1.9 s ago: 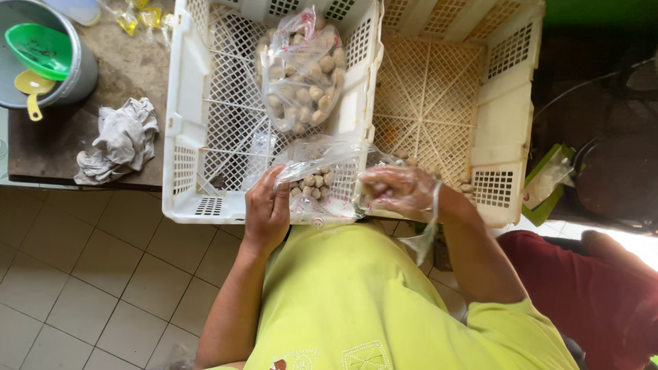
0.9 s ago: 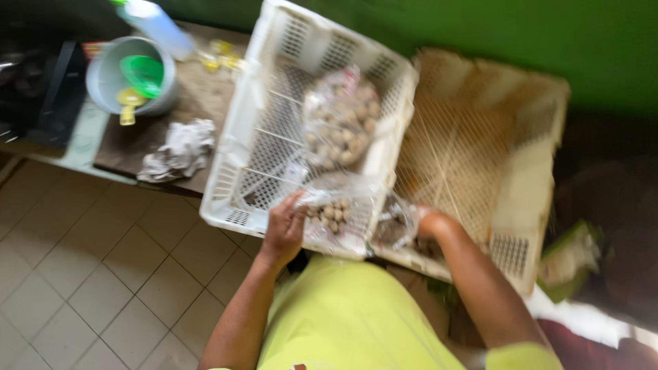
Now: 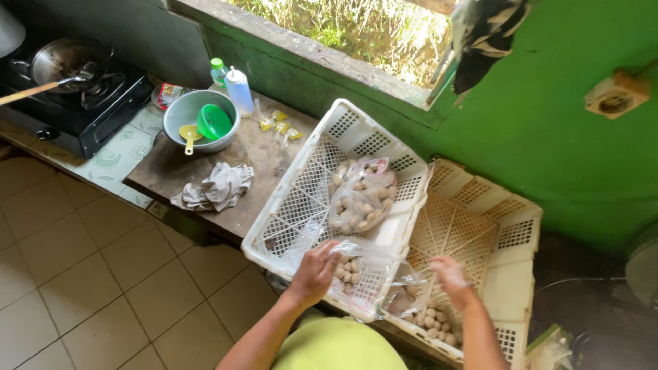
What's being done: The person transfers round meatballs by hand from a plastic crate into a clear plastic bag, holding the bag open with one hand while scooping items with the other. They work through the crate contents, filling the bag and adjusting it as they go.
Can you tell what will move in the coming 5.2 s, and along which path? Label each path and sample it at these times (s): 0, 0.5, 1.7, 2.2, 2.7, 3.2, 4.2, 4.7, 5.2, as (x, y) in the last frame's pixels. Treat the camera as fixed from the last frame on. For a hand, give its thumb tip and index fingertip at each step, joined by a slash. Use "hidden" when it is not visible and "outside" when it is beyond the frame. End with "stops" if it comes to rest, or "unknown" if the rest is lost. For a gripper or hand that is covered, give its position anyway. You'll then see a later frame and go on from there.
open clear plastic bag of meatballs: (355, 273) (354, 269) (352, 272) (346, 270) (338, 271) (341, 271) (348, 274) stops
left hand: (339, 252)/(340, 242) (347, 254)/(352, 249) (321, 258)/(326, 249) (299, 255)/(305, 247) (292, 251)/(298, 246) (299, 251)/(304, 244) (313, 264)/(317, 253) (315, 256)/(317, 245) (316, 255)/(316, 244)
right hand: (430, 263)/(428, 256) (368, 290)/(368, 271) (448, 313)/(459, 300) (384, 287)/(381, 287) (400, 312)/(395, 307) (365, 300)/(352, 295) (438, 301)/(435, 286) (425, 285)/(421, 278) (432, 277)/(430, 271)

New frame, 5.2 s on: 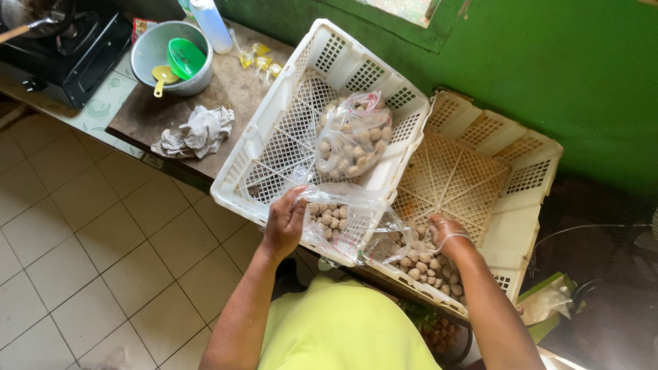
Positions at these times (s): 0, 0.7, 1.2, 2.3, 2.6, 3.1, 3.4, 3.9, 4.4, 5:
left hand: (304, 201)/(306, 191) (314, 199)/(322, 195) (319, 204)/(328, 199) (298, 208)/(304, 201) (295, 209)/(302, 201) (304, 207)/(308, 198) (310, 204)/(315, 195) (303, 206)/(310, 197) (288, 207)/(296, 200) (286, 202)/(293, 195)
right hand: (433, 224)/(431, 218) (404, 248)/(404, 225) (443, 260)/(449, 260) (469, 254)/(475, 244) (435, 247)/(431, 235) (465, 209)/(455, 214) (415, 252)/(411, 242) (415, 235)/(414, 223) (444, 266)/(436, 245) (373, 243)/(374, 224)

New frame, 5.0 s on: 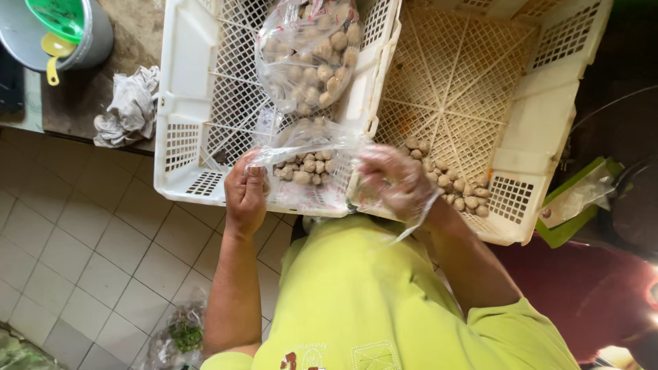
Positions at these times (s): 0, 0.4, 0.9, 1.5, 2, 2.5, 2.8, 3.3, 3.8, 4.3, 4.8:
open clear plastic bag of meatballs: (308, 164) (313, 165) (315, 167) (322, 167) (317, 167) (315, 163) (314, 165) (315, 164) stops
left hand: (255, 164)/(263, 151) (267, 165)/(276, 153) (295, 161)/(302, 147) (296, 165)/(307, 154) (279, 169)/(290, 158) (257, 166)/(269, 156) (248, 166)/(260, 153) (265, 166)/(275, 154) (295, 164)/(303, 154) (300, 167)/(308, 157) (290, 162)/(299, 153)
right hand: (365, 183)/(361, 163) (403, 145)/(400, 143) (416, 135)/(415, 146) (359, 186)/(365, 159) (461, 199)/(479, 162) (418, 194)/(426, 159) (450, 204)/(449, 190) (430, 191)/(450, 183) (389, 173)/(397, 148) (411, 146)/(405, 145) (421, 173)/(419, 159)

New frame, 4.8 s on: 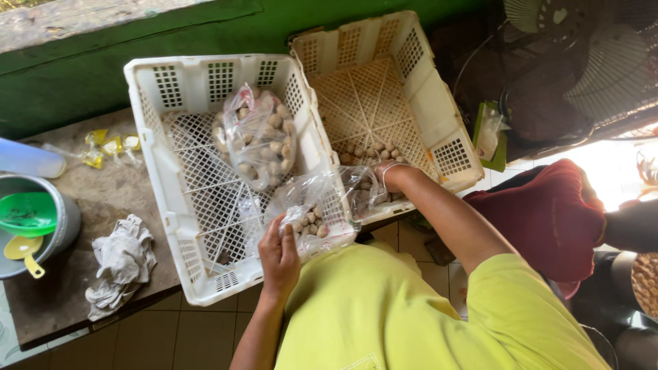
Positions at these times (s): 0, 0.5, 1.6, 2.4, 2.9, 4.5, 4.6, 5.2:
left hand: (287, 224)/(290, 215) (270, 239)/(271, 227) (277, 228)/(274, 218) (290, 217)/(288, 208) (315, 237)/(299, 224) (517, 348)/(525, 314) (473, 332)/(470, 294) (295, 228)/(231, 220)
right hand: (384, 186)/(375, 178) (395, 154)/(390, 146) (362, 139)/(358, 132) (350, 219)/(331, 201) (353, 162)/(347, 152) unknown

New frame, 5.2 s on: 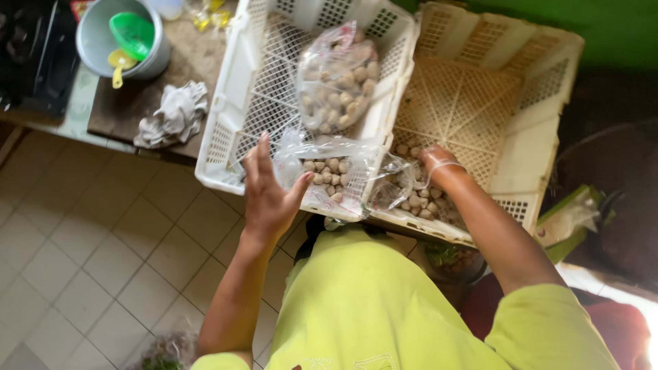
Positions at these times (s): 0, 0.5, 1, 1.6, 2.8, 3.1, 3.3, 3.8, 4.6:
left hand: (312, 176)/(264, 133) (309, 166)/(303, 143) (305, 173)/(307, 152) (303, 170)/(306, 158) (286, 161)/(283, 150) (290, 163)/(285, 150) (298, 163)/(292, 149) stops
right hand: (418, 158)/(417, 158) (378, 208)/(373, 187) (469, 197)/(477, 193) (472, 197)/(480, 194) (393, 156)/(388, 129) (369, 190)/(357, 174) (374, 203)/(358, 190) (387, 201)/(374, 190) (382, 196)/(382, 195)

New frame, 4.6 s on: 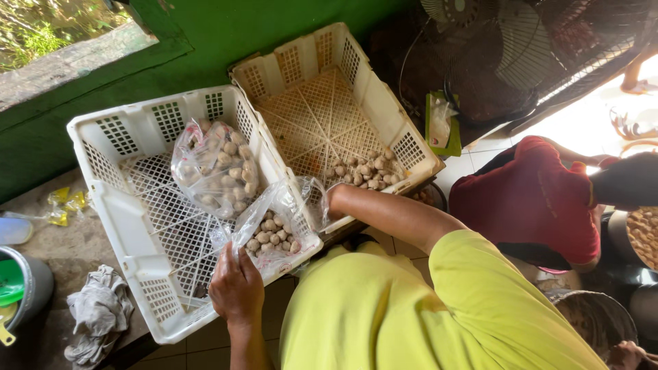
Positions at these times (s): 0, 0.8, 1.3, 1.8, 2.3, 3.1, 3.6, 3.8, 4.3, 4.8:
left hand: (240, 249)/(229, 241) (238, 256)/(226, 250) (235, 258)/(224, 252) (235, 258)/(224, 252) (237, 258)/(226, 252) (254, 241)/(242, 236) (265, 241)/(254, 233) stops
right hand: (327, 216)/(327, 215) (387, 173)/(372, 155) (372, 186)/(372, 186) (364, 151)/(355, 150) (372, 160)/(361, 160) (333, 226)/(328, 224) (359, 176)/(356, 167) (374, 162)/(374, 154) stops

